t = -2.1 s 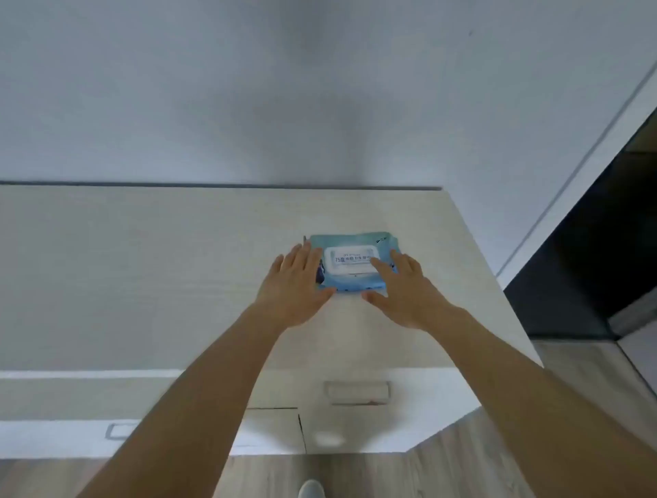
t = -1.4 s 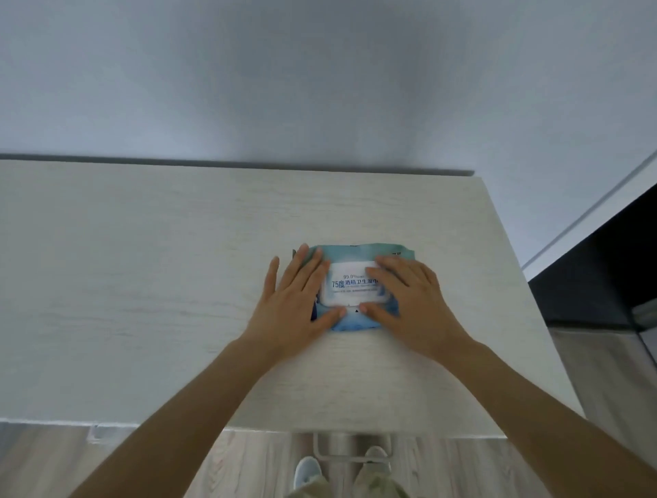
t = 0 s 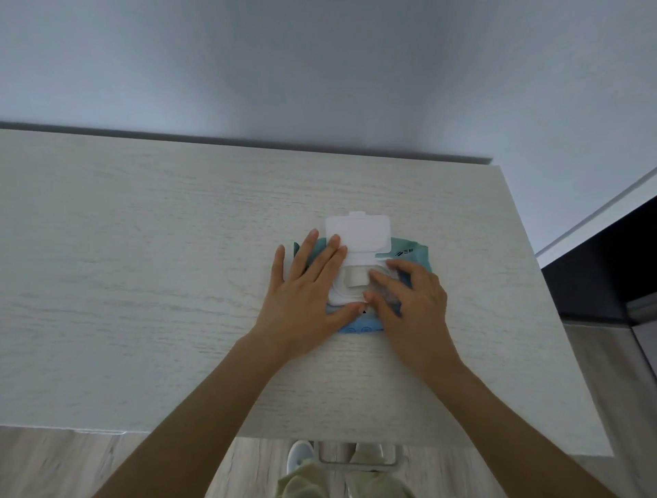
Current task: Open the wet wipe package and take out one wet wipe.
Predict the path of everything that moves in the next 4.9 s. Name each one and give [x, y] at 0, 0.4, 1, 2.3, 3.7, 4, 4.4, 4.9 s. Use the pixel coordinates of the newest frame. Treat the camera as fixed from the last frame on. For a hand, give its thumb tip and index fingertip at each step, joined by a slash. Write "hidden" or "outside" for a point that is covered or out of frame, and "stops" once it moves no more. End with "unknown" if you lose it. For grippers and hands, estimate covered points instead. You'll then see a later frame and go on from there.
left hand: [363, 300]/[340, 238] [369, 292]/[340, 230] [348, 283]/[346, 249] [355, 291]/[336, 250] stops
right hand: [367, 292]/[375, 269] [362, 277]/[355, 273] [362, 285]/[363, 278] [359, 279]/[366, 281] [355, 270]/[364, 271] [366, 264]/[372, 275] [372, 267]/[370, 267] [355, 276]/[353, 270]

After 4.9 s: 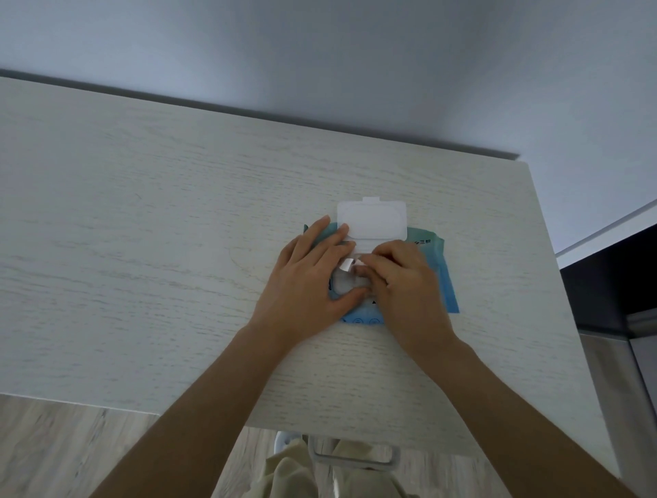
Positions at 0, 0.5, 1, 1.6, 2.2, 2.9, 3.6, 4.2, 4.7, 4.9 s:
white wet wipe: [360, 265] [366, 270] [398, 273] [378, 288] [395, 286] [430, 271] [444, 297] [484, 414] outside outside
left hand: [365, 287]/[349, 242] [367, 287]/[348, 243] [367, 289]/[350, 240] [367, 287]/[350, 243] [366, 289]/[351, 240] [394, 312]/[391, 273] [381, 327]/[380, 281] [374, 412]/[360, 341] [343, 497]/[324, 424] [325, 458]/[315, 413]
right hand: [367, 267]/[366, 260] [373, 277]/[380, 256] [418, 259]/[419, 255] [385, 291]/[392, 276] [404, 299]/[406, 281] [435, 274]/[433, 265] [453, 305]/[449, 292] [450, 384]/[447, 372] [454, 496]/[449, 490] [443, 475]/[440, 469]

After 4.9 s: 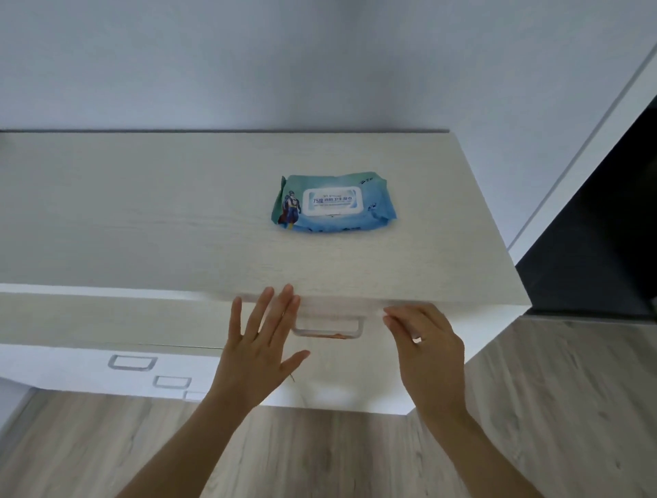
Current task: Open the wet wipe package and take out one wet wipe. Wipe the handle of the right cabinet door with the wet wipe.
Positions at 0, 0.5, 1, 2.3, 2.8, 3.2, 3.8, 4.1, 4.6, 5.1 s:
white wet wipe: [416, 338] [373, 327] [361, 342] [354, 337] [359, 330] [353, 333] [350, 334] stops
left hand: [308, 343]/[291, 290] [333, 316]/[291, 283] [331, 319]/[287, 279] [329, 318]/[286, 281] stops
right hand: [389, 320]/[385, 312] [374, 326]/[372, 323] [362, 338]/[362, 339] [358, 340]/[359, 333] [361, 334]/[358, 326] [354, 335]/[355, 328] [350, 338]/[353, 332] [349, 340]/[349, 336] [342, 340]/[350, 323] [343, 339]/[345, 327]

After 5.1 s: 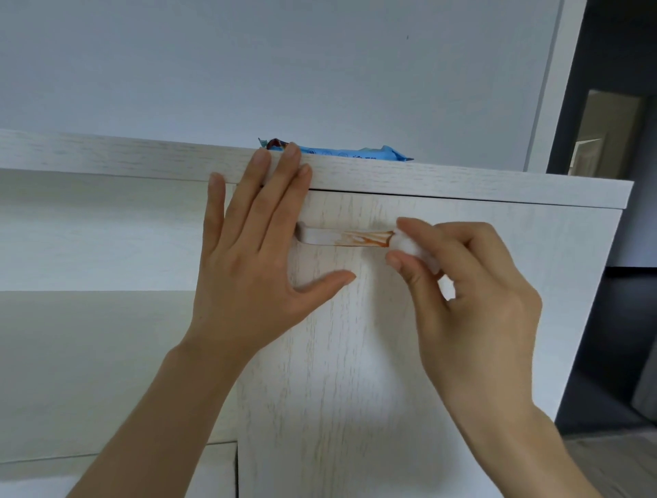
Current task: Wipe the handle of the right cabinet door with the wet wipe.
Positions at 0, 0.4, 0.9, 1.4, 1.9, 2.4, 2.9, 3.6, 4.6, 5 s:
white wet wipe: [407, 244] [410, 239] [402, 245] [417, 244] [403, 238] [380, 241] [377, 240] [400, 233] [361, 237] [375, 235]
left hand: [352, 249]/[291, 163] [352, 250]/[291, 163] [352, 249]/[292, 162] [341, 257]/[290, 168] [339, 259]/[289, 170] [340, 258]/[291, 170] [340, 258]/[290, 170] [338, 259]/[292, 169] [329, 266]/[272, 174] [318, 280]/[266, 187]
right hand: [400, 254]/[405, 217] [401, 251]/[407, 220] [404, 254]/[412, 219] [405, 255]/[421, 219] [402, 248]/[410, 212] [387, 248]/[383, 215] [376, 248]/[376, 216] [397, 241]/[395, 211] [360, 246]/[359, 211] [366, 239]/[368, 209]

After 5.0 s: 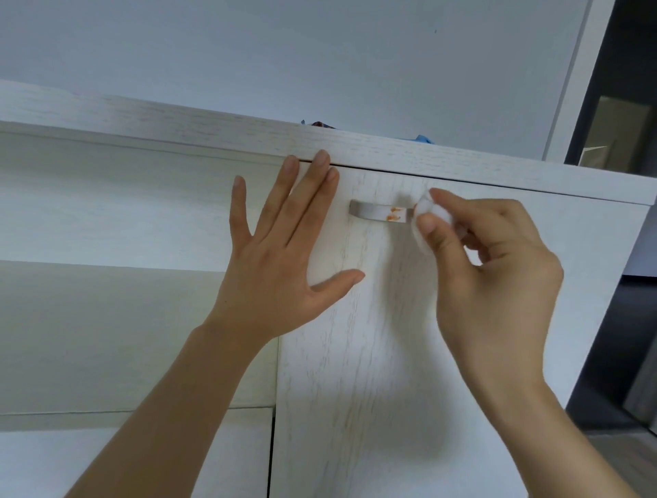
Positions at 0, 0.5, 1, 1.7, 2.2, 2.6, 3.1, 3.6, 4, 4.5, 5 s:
white wet wipe: [429, 214] [409, 215] [393, 214] [370, 215] [358, 238] [347, 227] [452, 237] [479, 224] [408, 211] [332, 137] outside
left hand: [363, 257]/[323, 165] [363, 257]/[322, 165] [359, 259]/[321, 164] [361, 258]/[322, 164] [361, 253]/[322, 165] [360, 249]/[321, 166] [359, 255]/[318, 163] [362, 256]/[316, 162] [357, 259]/[319, 179] [189, 257]/[172, 207] unknown
right hand: [421, 217]/[424, 189] [405, 221]/[407, 194] [391, 220]/[394, 193] [382, 221]/[382, 193] [367, 238]/[363, 208] [352, 211]/[358, 201] [466, 216]/[465, 212] [488, 209]/[486, 201] [410, 211]/[415, 197] [299, 117]/[296, 127] outside

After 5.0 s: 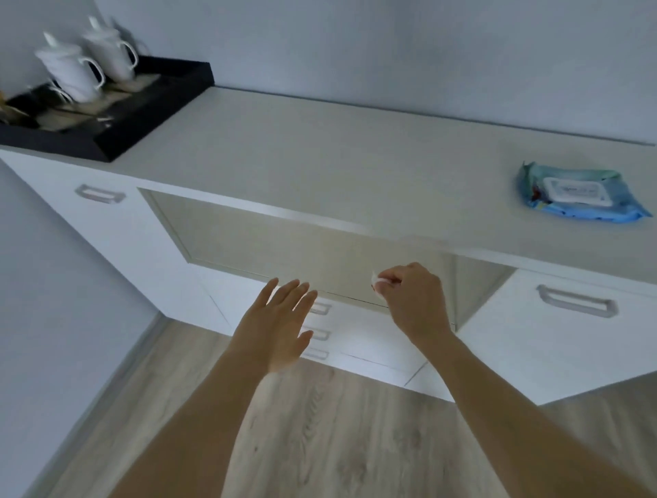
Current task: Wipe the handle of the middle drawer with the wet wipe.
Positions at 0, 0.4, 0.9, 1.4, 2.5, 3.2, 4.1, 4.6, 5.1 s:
white wet wipe: [378, 280] [314, 287] [316, 295] [321, 310] [324, 313] [325, 305] [308, 313] stops
left hand: [317, 321]/[319, 278] [251, 298]/[260, 260] [273, 301]/[274, 266] [296, 301]/[282, 277] [296, 305]/[280, 283] [300, 311]/[284, 286] [300, 308]/[284, 285] [300, 308]/[284, 286] [300, 306]/[279, 282]
right hand: [381, 278]/[376, 279] [318, 288]/[316, 295] [317, 293]/[313, 293] [325, 308]/[320, 309] [329, 311]/[325, 309] [328, 307]/[324, 302] [311, 314]/[311, 310] [308, 314]/[308, 310] [307, 312]/[306, 308]

